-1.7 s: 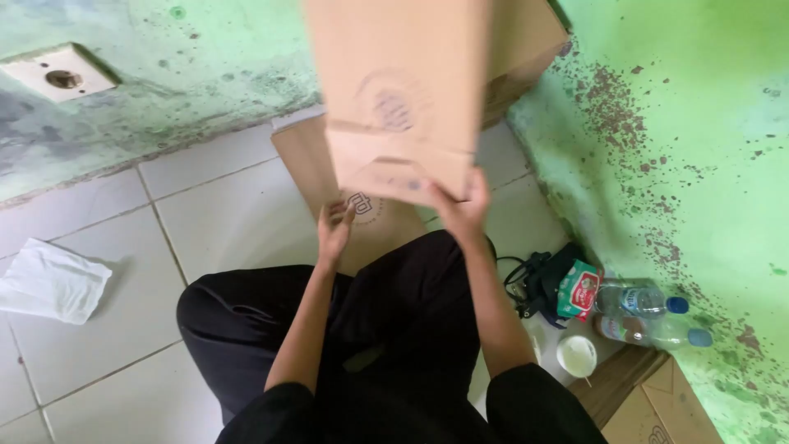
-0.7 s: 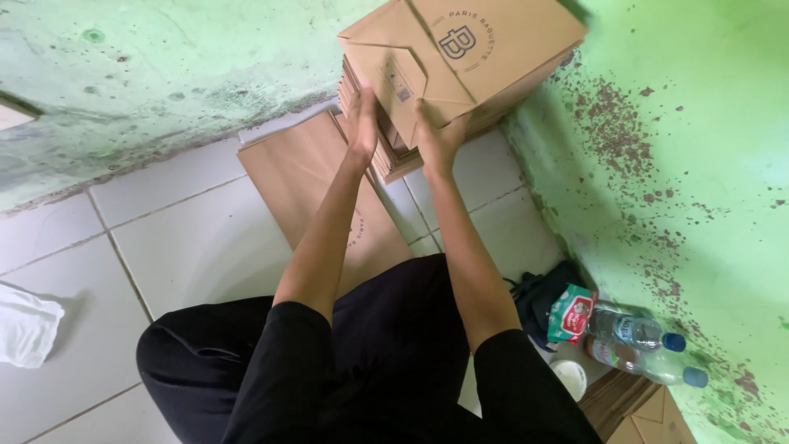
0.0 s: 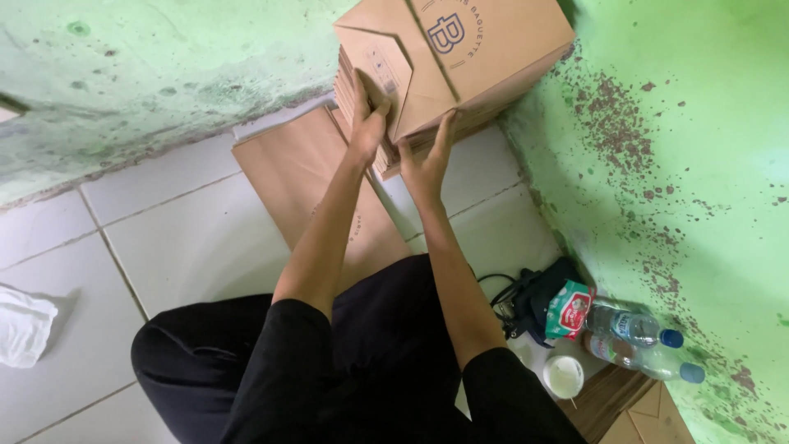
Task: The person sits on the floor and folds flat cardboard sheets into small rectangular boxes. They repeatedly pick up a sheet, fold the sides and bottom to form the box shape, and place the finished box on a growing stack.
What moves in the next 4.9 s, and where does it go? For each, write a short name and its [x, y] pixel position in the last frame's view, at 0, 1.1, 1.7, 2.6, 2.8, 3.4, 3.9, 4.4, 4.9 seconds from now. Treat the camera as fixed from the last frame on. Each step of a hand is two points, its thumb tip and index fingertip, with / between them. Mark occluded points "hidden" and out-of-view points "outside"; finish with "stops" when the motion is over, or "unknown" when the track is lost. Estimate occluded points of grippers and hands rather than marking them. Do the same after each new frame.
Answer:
brown paper bag with folded bottom: [452, 49] [403, 171] stops
brown paper bag with round logo: [311, 197] [316, 213] [277, 188] [203, 320] [188, 328] [192, 349] [243, 309] [257, 322] [323, 285]
left hand: [386, 101]/[353, 68] [313, 259]/[291, 243] [275, 261]/[267, 227] [307, 375]/[269, 307] [290, 380]/[252, 315] [274, 389]/[239, 321] [255, 379]/[269, 353] [277, 368]/[282, 359] [337, 339]/[346, 333]
right hand: [400, 140]/[453, 110] [360, 220]/[373, 201] [334, 241]/[331, 248] [282, 361]/[282, 314] [271, 375]/[258, 327] [257, 398]/[246, 333] [299, 353]/[316, 336] [363, 313]/[347, 332] [398, 313]/[375, 299]

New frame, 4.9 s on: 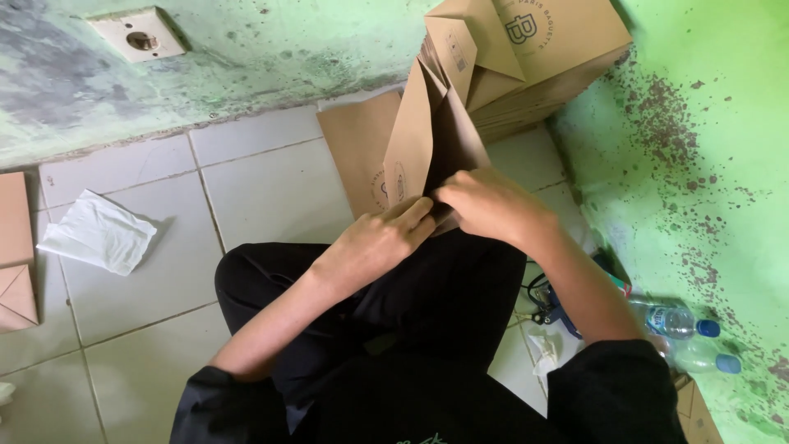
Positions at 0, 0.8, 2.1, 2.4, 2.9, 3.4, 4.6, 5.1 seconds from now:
brown paper bag with round logo: [432, 148] [419, 146] [408, 151] [411, 146] [407, 140] [402, 140] [401, 134] [396, 142]
left hand: [419, 222]/[426, 219] [409, 249]/[390, 228] [375, 176]/[356, 164] [378, 180]/[374, 175] [396, 218]/[384, 190] [391, 214]/[384, 196] [395, 230]/[391, 225] [396, 183]/[387, 167]
right hand: [465, 219]/[446, 207] [426, 235]/[440, 232] [461, 202]/[454, 184] [456, 201]/[437, 159] [442, 193]/[449, 182] [432, 209]/[438, 196] [437, 209]/[434, 211] [480, 167]/[472, 170]

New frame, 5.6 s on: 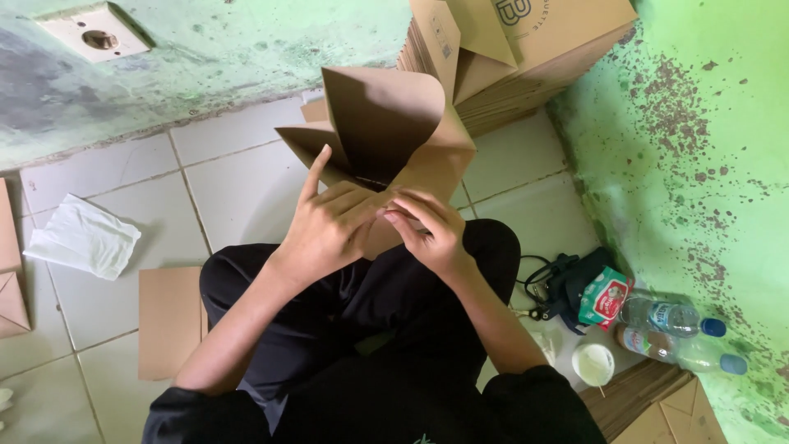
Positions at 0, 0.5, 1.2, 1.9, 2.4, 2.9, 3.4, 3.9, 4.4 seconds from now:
brown paper bag with round logo: [385, 154] [378, 151] [400, 133] [397, 176] [387, 184] [382, 185] [392, 202] [409, 182] [404, 179]
left hand: [385, 207]/[383, 209] [367, 194]/[367, 203] [369, 202]/[368, 205] [392, 237]/[382, 233] [380, 223]/[373, 224] [358, 218]/[362, 230] [316, 165]/[327, 169] [443, 296]/[437, 232] [398, 230]/[379, 220]
right hand: [390, 208]/[393, 192] [400, 213]/[400, 209] [373, 243]/[386, 229] [399, 226]/[410, 219] [396, 226]/[396, 230] [393, 233]/[446, 242] [444, 342]/[427, 267] [449, 253]/[444, 243] [426, 236]/[442, 236]

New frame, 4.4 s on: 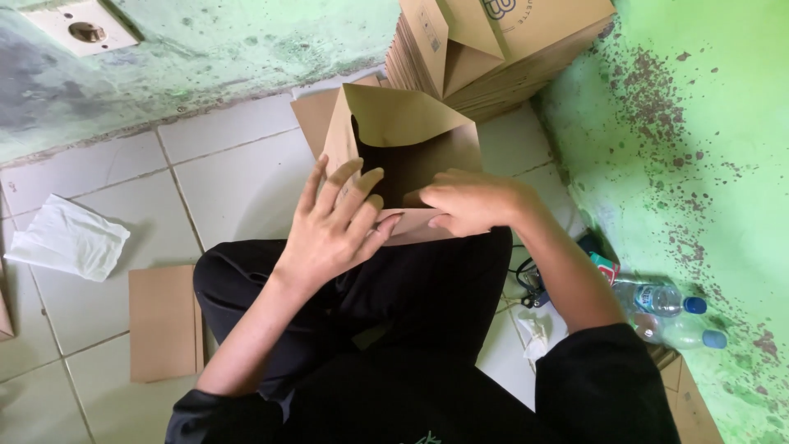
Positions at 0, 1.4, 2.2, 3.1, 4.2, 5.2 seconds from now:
brown paper bag with round logo: [401, 166] [395, 172] [390, 161] [384, 153] [387, 154] [412, 147]
left hand: [396, 215]/[377, 206] [352, 216]/[323, 207] [368, 229]/[357, 215] [376, 233]/[370, 230] [341, 215]/[363, 216] [395, 221]/[400, 230]
right hand: [423, 223]/[438, 222] [452, 231]/[484, 215] [431, 224]/[430, 215] [410, 225]/[416, 220] [443, 196]/[434, 194] [402, 228]/[402, 232]

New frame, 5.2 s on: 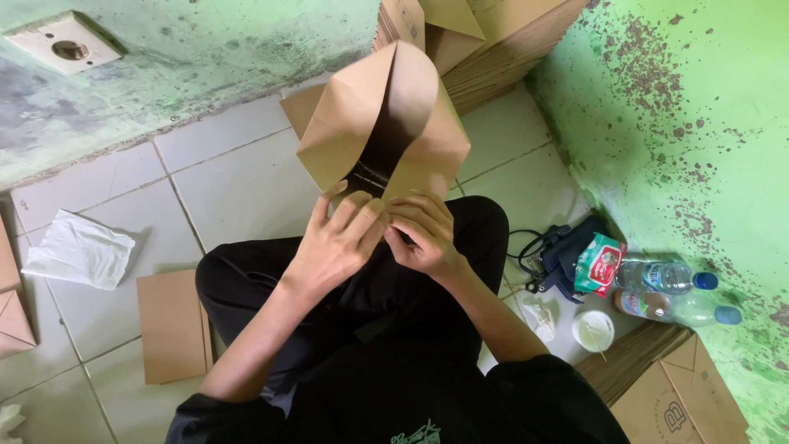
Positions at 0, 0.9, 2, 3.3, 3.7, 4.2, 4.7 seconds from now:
brown paper bag with round logo: [385, 136] [398, 135] [386, 156] [401, 179] [387, 195] [373, 206] [382, 199]
left hand: [373, 211]/[379, 220] [401, 219]/[361, 206] [384, 223]/[385, 227] [410, 223]/[395, 160] [424, 234]/[427, 168] [416, 248]/[411, 171] [415, 232]/[411, 184]
right hand: [382, 218]/[382, 222] [389, 208]/[406, 218] [400, 224]/[396, 216] [499, 211]/[555, 198] [443, 204]/[470, 218] [432, 208]/[464, 236] [421, 242]/[419, 212]

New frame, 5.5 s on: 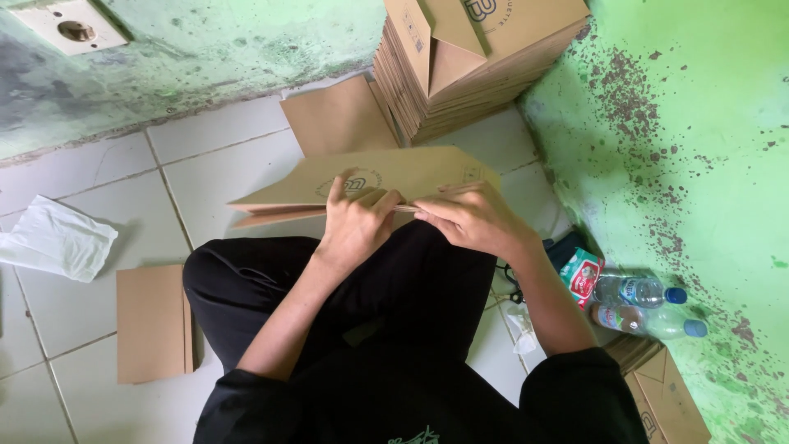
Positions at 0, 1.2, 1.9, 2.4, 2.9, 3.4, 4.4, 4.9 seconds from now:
brown paper bag with round logo: [370, 185] [370, 152] [340, 206] [320, 216] [324, 219] [331, 219] [351, 150] [353, 155]
left hand: [390, 201]/[391, 205] [364, 226]/[387, 219] [378, 242]/[375, 173] [375, 247]/[370, 183] [367, 221]/[367, 197] [373, 211]/[369, 216] [327, 198]/[310, 180] [278, 205]/[269, 187]
right hand: [419, 210]/[408, 206] [478, 142]/[465, 135] [393, 207]/[397, 208] [387, 215]/[395, 225] [384, 237]/[387, 191] [383, 215]/[396, 221] [325, 253]/[319, 242] [327, 245]/[328, 230]

